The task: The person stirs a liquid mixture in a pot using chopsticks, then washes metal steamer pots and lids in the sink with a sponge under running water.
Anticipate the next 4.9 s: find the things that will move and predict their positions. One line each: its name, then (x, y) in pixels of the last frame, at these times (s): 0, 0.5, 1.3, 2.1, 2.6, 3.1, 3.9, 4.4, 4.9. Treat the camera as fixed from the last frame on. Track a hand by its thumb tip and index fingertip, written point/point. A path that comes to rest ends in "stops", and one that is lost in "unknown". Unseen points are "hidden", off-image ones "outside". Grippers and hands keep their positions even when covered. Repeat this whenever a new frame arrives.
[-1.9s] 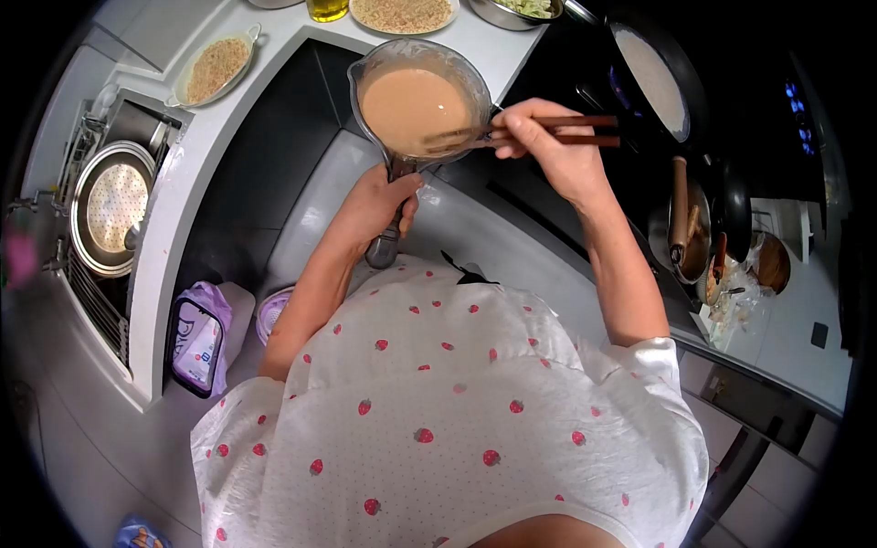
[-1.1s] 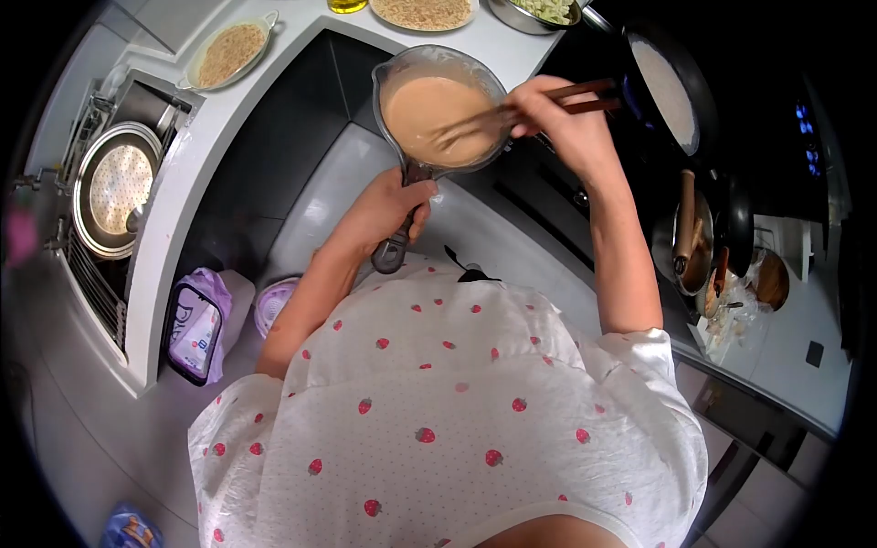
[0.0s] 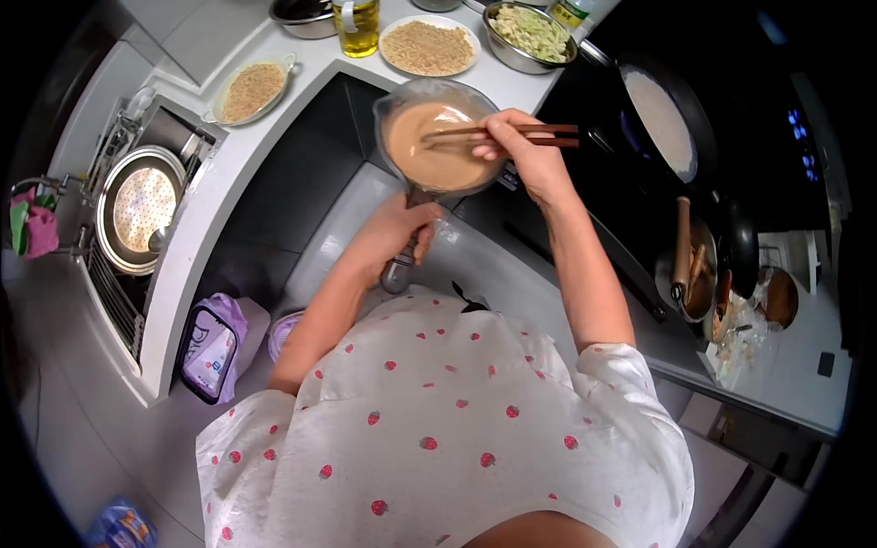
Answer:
clear gray plastic pot with handle: (440, 138) (455, 138) (453, 132) (462, 144) (462, 150) (473, 152) (491, 150) (496, 140) (494, 138)
pair of brown wooden chopsticks: (502, 136) (545, 123) (541, 139) (543, 118) (571, 105) (573, 165) (578, 147) (576, 155) (555, 146)
left hand: (437, 210)/(435, 221) (447, 210)/(446, 221) (446, 203)/(443, 214) (451, 217)/(450, 226) (452, 219)/(446, 230) (462, 218)/(453, 230) (475, 214)/(470, 223) (484, 202)/(480, 211) (484, 206)/(478, 216)
right hand: (492, 122)/(484, 129) (526, 113)/(518, 121) (543, 117)/(533, 125) (537, 103)/(526, 104) (564, 94)/(554, 94) (578, 145)/(567, 149) (572, 132)/(563, 137) (573, 133)/(565, 142) (553, 127)/(542, 134)

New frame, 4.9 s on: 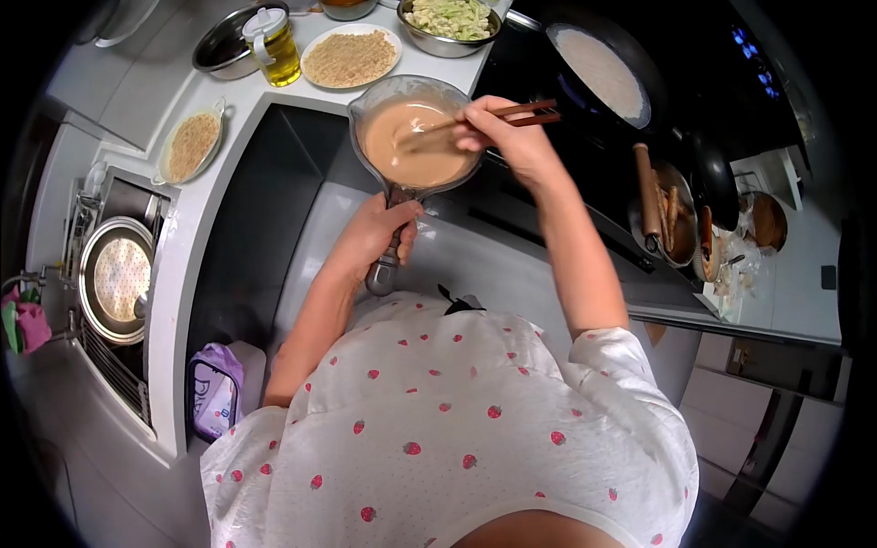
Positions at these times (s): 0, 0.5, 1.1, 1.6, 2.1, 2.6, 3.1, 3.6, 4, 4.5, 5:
clear gray plastic pot with handle: (415, 136) (416, 141) (415, 144) (414, 150) (395, 149) (404, 147) (411, 146) (402, 143) (397, 144) (393, 150) (407, 152)
pair of brown wooden chopsticks: (480, 126) (485, 111) (479, 124) (512, 116) (486, 136) (487, 107) (501, 113) (470, 139) (499, 125) (470, 145) (473, 126)
left hand: (420, 206)/(418, 217) (415, 210)/(414, 220) (416, 218)/(415, 228) (413, 221)/(411, 229) (402, 223)/(400, 232) (408, 221)/(408, 229) (414, 218)/(410, 228) (409, 215)/(408, 227) (404, 217)/(402, 228) (397, 219)/(389, 241) (408, 222)/(408, 233)
right hand: (472, 108)/(465, 118) (479, 94)/(470, 101) (468, 111)/(457, 117) (505, 99)/(495, 106) (482, 116)/(475, 124) (479, 89)/(469, 93) (489, 96)/(482, 107) (460, 122)/(453, 130) (491, 103)/(482, 111) (459, 127)/(451, 138) (466, 109)/(456, 119)

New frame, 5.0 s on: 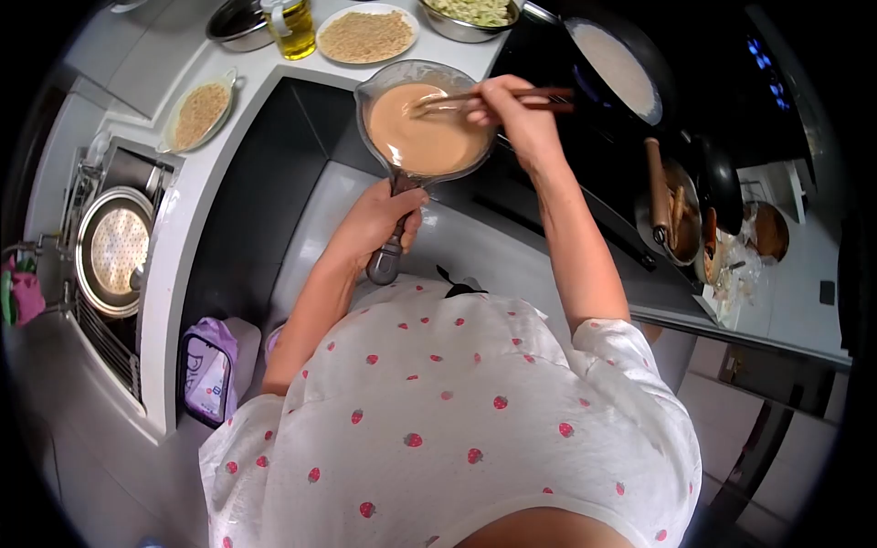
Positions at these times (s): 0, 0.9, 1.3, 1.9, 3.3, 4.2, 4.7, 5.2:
clear gray plastic pot with handle: (426, 122) (407, 125) (384, 125) (384, 122) (355, 133) (327, 141) (342, 129) (292, 146)
pair of brown wooden chopsticks: (493, 101) (469, 100) (474, 116) (473, 113) (397, 69) (399, 121) (407, 88) (385, 79)
left hand: (422, 192)/(421, 203) (410, 198)/(409, 208) (394, 196)/(392, 206) (392, 193)/(392, 203) (366, 205)/(369, 215) (352, 206)/(355, 215) (358, 198)/(361, 208) (317, 214)/(323, 222)
right hand: (487, 84)/(477, 94) (454, 86)/(443, 96) (469, 95)/(460, 106) (466, 94)/(461, 105) (380, 58)/(378, 63) (389, 98)/(382, 111) (396, 73)/(390, 82) (371, 66)/(367, 77)

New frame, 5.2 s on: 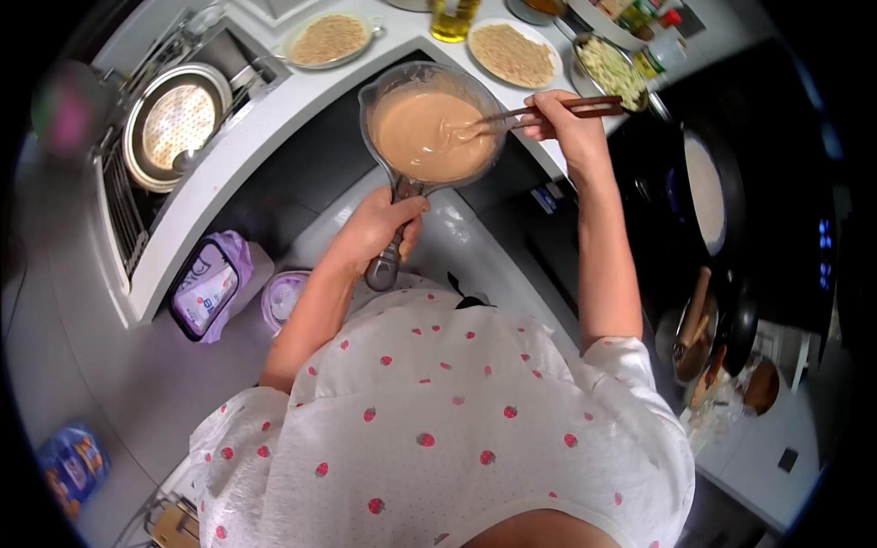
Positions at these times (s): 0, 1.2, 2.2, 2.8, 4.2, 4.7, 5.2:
clear gray plastic pot with handle: (432, 126) (284, 90) (651, 207) (691, 230) (685, 241) (674, 230) (678, 240)
pair of brown wooden chopsticks: (539, 115) (359, 60) (707, 253) (727, 280) (732, 282) (714, 272) (722, 263)
left hand: (424, 200)/(424, 210) (285, 158)/(289, 169) (605, 251)/(593, 259) (651, 270)/(638, 276) (641, 287)/(625, 292) (627, 276)/(613, 282) (632, 280)/(619, 287)
right hand: (533, 96)/(523, 104) (347, 43)/(348, 58) (711, 234)/(699, 241) (733, 265)/(721, 270) (737, 264)/(725, 265) (715, 254)/(701, 259) (727, 246)/(716, 248)

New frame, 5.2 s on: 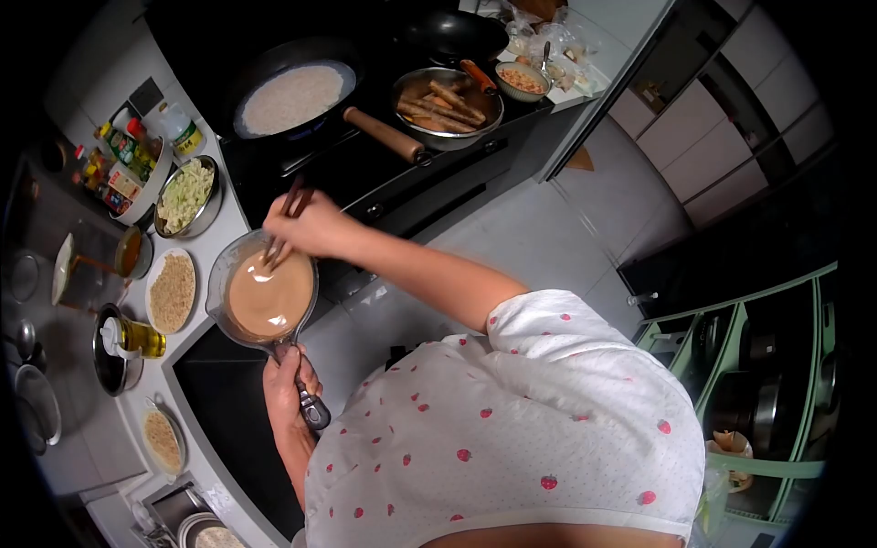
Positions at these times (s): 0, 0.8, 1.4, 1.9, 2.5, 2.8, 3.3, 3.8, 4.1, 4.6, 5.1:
clear gray plastic pot with handle: (263, 289) (258, 292) (251, 298) (248, 302) (244, 310) stops
pair of brown wooden chopsticks: (284, 226) (288, 245) (268, 261) (273, 218) (269, 224) (259, 231) (271, 243) (261, 267) (256, 260) (258, 216) (239, 203)
right hand: (266, 228)/(271, 234) (271, 243)/(279, 251) (253, 265)/(261, 272) (253, 225)/(258, 232) (250, 214)/(253, 224) (243, 231)/(249, 240) (251, 241)/(258, 248) (247, 263)/(254, 271) (238, 260)/(242, 265) (237, 216)/(247, 218) (217, 204)/(228, 202)

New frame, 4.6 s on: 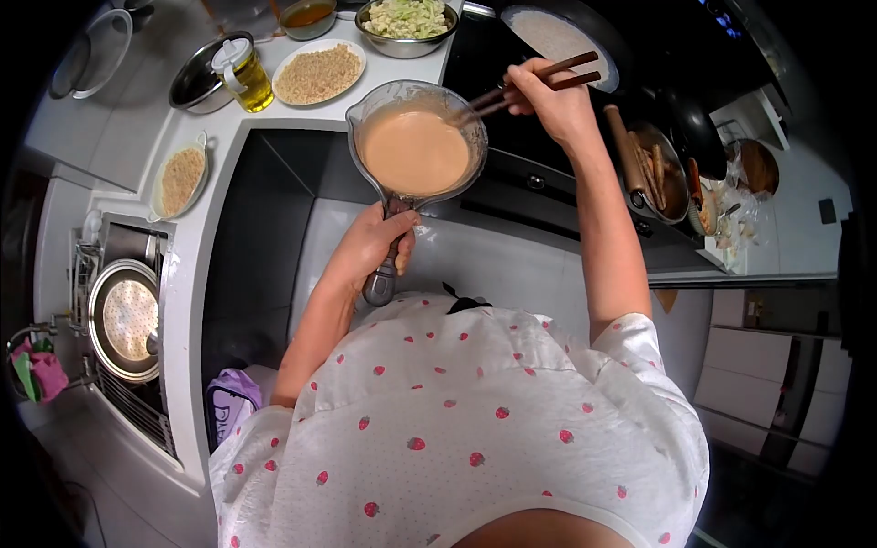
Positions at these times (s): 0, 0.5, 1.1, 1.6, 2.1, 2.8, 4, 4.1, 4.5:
clear gray plastic pot with handle: (417, 142) (422, 142) (425, 141) (444, 151) (451, 147) (446, 139) (442, 149) (434, 146) (425, 143)
pair of brown wooden chopsticks: (523, 90) (523, 66) (552, 106) (512, 146) (543, 121) (512, 115) (520, 115) (501, 139) (533, 125)
left hand: (414, 212)/(416, 222) (417, 214)/(418, 223) (417, 215)/(417, 224) (428, 220)/(428, 231) (440, 216)/(439, 227) (436, 208)/(435, 218) (432, 219)/(432, 228) (429, 219)/(429, 228) (422, 212)/(424, 221)
right hand: (511, 71)/(509, 82) (511, 46)/(510, 55) (540, 80)/(537, 90) (502, 131)/(493, 145) (531, 103)/(522, 110) (503, 93)/(491, 103) (512, 97)/(503, 104) (485, 124)/(477, 135) (552, 99)/(528, 107)

